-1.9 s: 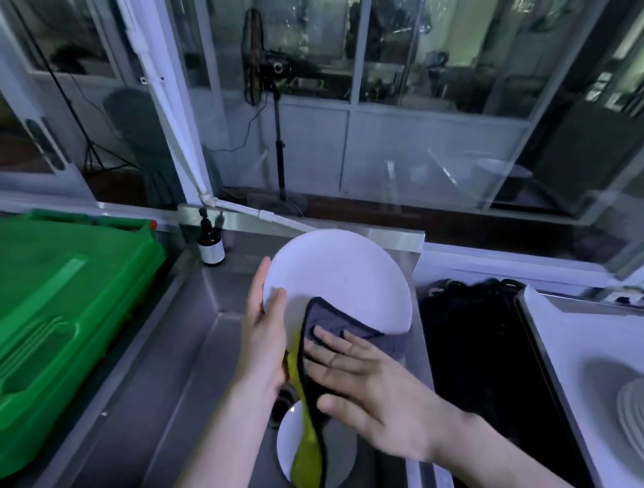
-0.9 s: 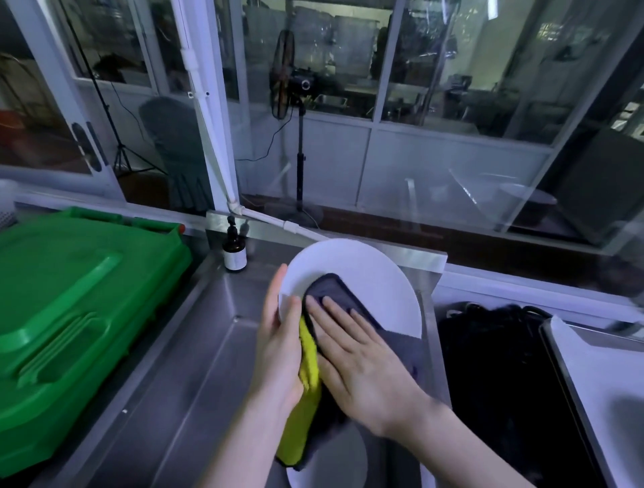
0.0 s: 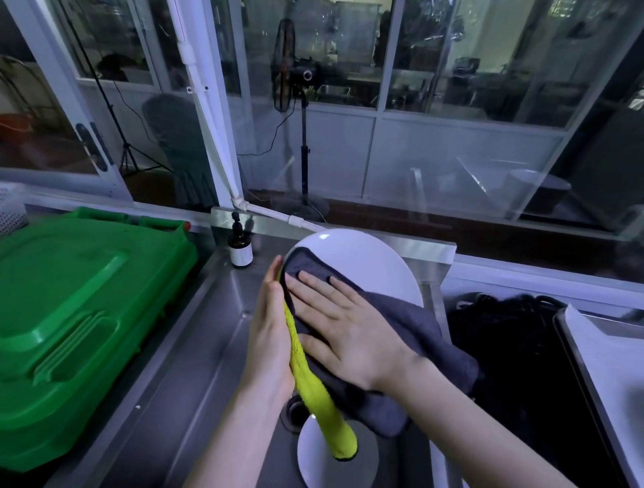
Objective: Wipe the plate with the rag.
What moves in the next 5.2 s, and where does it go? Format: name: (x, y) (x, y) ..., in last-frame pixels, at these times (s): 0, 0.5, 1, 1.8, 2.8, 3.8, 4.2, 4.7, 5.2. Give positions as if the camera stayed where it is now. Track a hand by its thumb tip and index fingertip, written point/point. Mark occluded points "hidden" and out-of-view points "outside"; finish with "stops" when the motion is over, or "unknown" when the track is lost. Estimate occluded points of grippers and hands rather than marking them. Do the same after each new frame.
white round plate: (351, 302) (329, 297) (340, 300) (320, 293) (332, 314) (345, 313) (332, 302) (336, 353) (344, 304)
grey and yellow rag: (362, 347) (339, 361) (352, 333) (337, 369) (353, 396) (385, 346) (393, 366) (392, 373) (351, 373)
left hand: (275, 274)/(285, 251) (264, 280)/(263, 251) (273, 285)/(273, 255) (253, 282)/(255, 252) (258, 290)/(265, 265) (292, 287)/(294, 260) (274, 282)/(277, 259) (321, 294)/(329, 274) (307, 308)/(296, 280)
right hand: (300, 333)/(287, 290) (337, 339)/(335, 298) (334, 272)/(337, 237) (361, 274)/(374, 237) (387, 314)/(383, 303) (391, 268)/(390, 265) (395, 289)/(390, 275) (356, 288)/(352, 283) (400, 286)/(403, 298)

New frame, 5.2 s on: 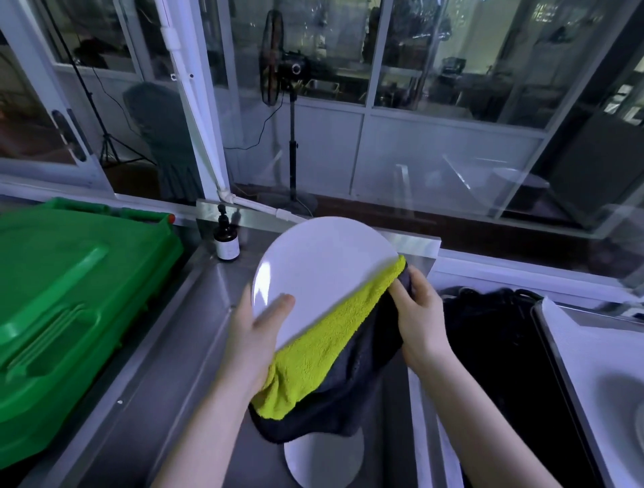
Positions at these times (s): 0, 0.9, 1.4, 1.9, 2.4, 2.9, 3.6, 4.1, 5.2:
white round plate: (330, 294) (333, 342) (348, 296) (337, 326) (346, 321) (342, 297) (340, 303) (337, 342) (315, 297)
grey and yellow rag: (337, 362) (379, 372) (346, 372) (385, 354) (373, 353) (345, 363) (350, 363) (385, 365) (343, 360)
left hand: (293, 298)/(283, 270) (318, 305)/(325, 282) (311, 297)/(289, 253) (309, 285)/(310, 239) (311, 284)/(322, 241) (292, 286)/(284, 253) (293, 294)/(280, 262) (316, 292)/(334, 261) (298, 266)/(286, 261)
right hand: (386, 277)/(388, 289) (370, 288)/(374, 293) (403, 281)/(403, 300) (371, 268)/(373, 272) (377, 266)/(385, 271) (397, 273)/(398, 289) (392, 279)/(392, 291) (356, 277)/(364, 285) (359, 315)/(345, 294)

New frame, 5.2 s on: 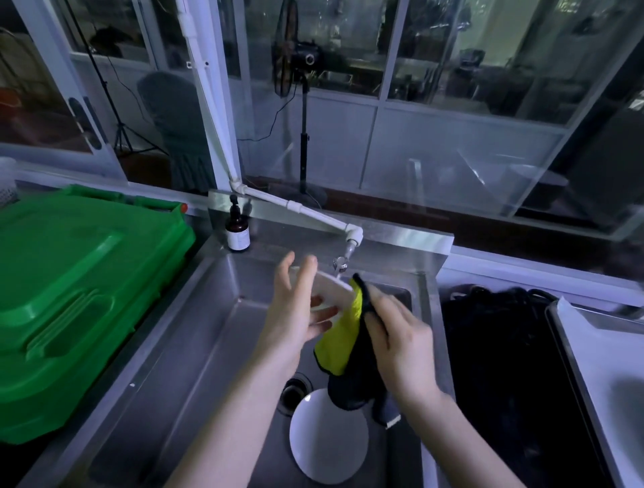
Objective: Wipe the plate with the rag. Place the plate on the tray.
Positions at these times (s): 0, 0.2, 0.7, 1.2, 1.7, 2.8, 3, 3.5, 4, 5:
white round plate: (328, 289) (317, 307) (334, 294) (337, 291) (337, 289) (327, 298) (318, 288) (322, 278) (328, 288) (312, 278)
grey and yellow rag: (355, 352) (341, 368) (333, 357) (344, 332) (342, 340) (344, 356) (346, 367) (342, 322) (359, 334) (345, 371)
left hand: (312, 257)/(298, 253) (314, 279)/(297, 278) (302, 273)/(285, 270) (298, 279)/(296, 243) (291, 261)/(293, 226) (273, 262)/(273, 235) (262, 254)/(258, 229) (259, 254)/(254, 231) (268, 252)/(266, 225) (251, 251)/(245, 231)
right hand: (372, 308)/(358, 287) (349, 331)/(336, 310) (344, 327)/(337, 292) (311, 289)/(318, 251) (308, 333)/(312, 281) (356, 272)/(362, 234) (362, 321)/(371, 273) (326, 337)/(323, 289) (330, 293)/(326, 246) (363, 355)/(348, 323)

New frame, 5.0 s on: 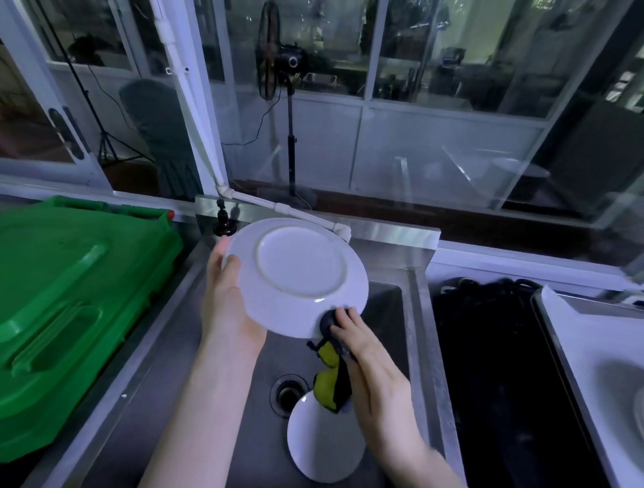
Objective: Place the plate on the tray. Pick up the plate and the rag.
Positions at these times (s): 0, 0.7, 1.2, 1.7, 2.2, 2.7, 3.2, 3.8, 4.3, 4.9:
white round plate: (297, 277) (406, 271) (628, 299) outside outside outside outside outside stops
grey and yellow rag: (334, 367) (509, 414) outside outside outside outside outside outside (500, 418) (429, 439)
left hand: (237, 254)/(230, 234) (362, 243)/(356, 235) (610, 270)/(599, 253) outside outside outside outside (641, 387)/outside (359, 368)/(363, 348) (301, 418)/(304, 405)
right hand: (352, 351)/(336, 320) (519, 297)/(511, 276) outside outside outside outside outside outside (446, 336)/(443, 325) (348, 400)/(347, 389)

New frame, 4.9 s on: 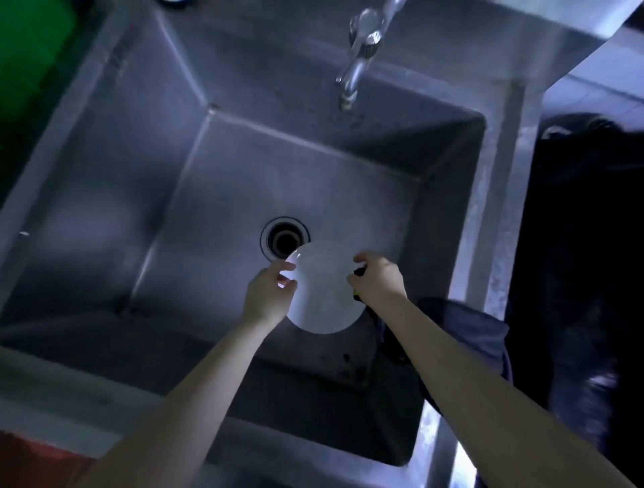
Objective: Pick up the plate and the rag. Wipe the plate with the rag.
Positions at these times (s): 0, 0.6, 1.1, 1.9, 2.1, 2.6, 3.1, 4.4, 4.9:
white round plate: (324, 287) (321, 285) (315, 270) (348, 241) (407, 260) (409, 224) (426, 209) (405, 95) outside
grey and yellow rag: (448, 337) (462, 352) (459, 347) (551, 350) outside (437, 233) (402, 234) (227, 220) (417, 289)
left hand: (290, 280)/(295, 266) (287, 284)/(284, 262) (273, 269)/(276, 244) (274, 210)/(275, 165) (316, 210)/(328, 149) (253, 128)/(279, 56) (199, 43)/outside outside unknown
right hand: (354, 271)/(356, 255) (358, 282)/(360, 278) (357, 274)/(362, 264) (547, 132)/(516, 190) unknown

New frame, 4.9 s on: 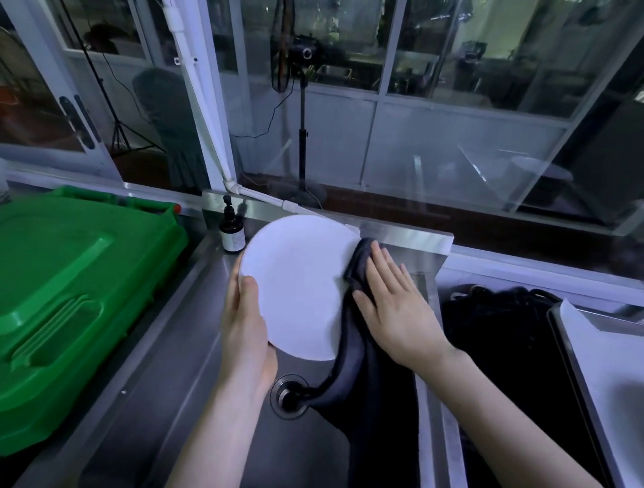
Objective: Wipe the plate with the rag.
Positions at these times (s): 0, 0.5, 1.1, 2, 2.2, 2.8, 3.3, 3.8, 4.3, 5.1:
white round plate: (307, 287) (342, 288) (351, 300) (333, 310) (333, 306) (305, 289) (330, 329) (315, 297) (315, 314) (324, 286)
grey and yellow rag: (370, 362) (308, 326) (311, 326) (300, 347) (306, 348) (358, 332) (397, 319) (357, 353) (388, 312) (369, 328)
left hand: (248, 276)/(254, 245) (276, 275)/(284, 255) (281, 283)/(294, 269) (263, 297)/(283, 287) (269, 293)/(282, 277) (240, 278)/(259, 258) (268, 279)/(287, 259) (251, 266)/(270, 246) (264, 256)/(285, 239) (276, 278)/(274, 261)
right hand: (357, 289)/(369, 251) (305, 301)/(304, 256) (304, 343)/(299, 297) (300, 371)/(290, 327) (298, 324)/(293, 280) (357, 309)/(375, 273) (343, 266)/(352, 257) (365, 288)/(372, 285) (360, 275)/(364, 266) (375, 270)/(375, 266)

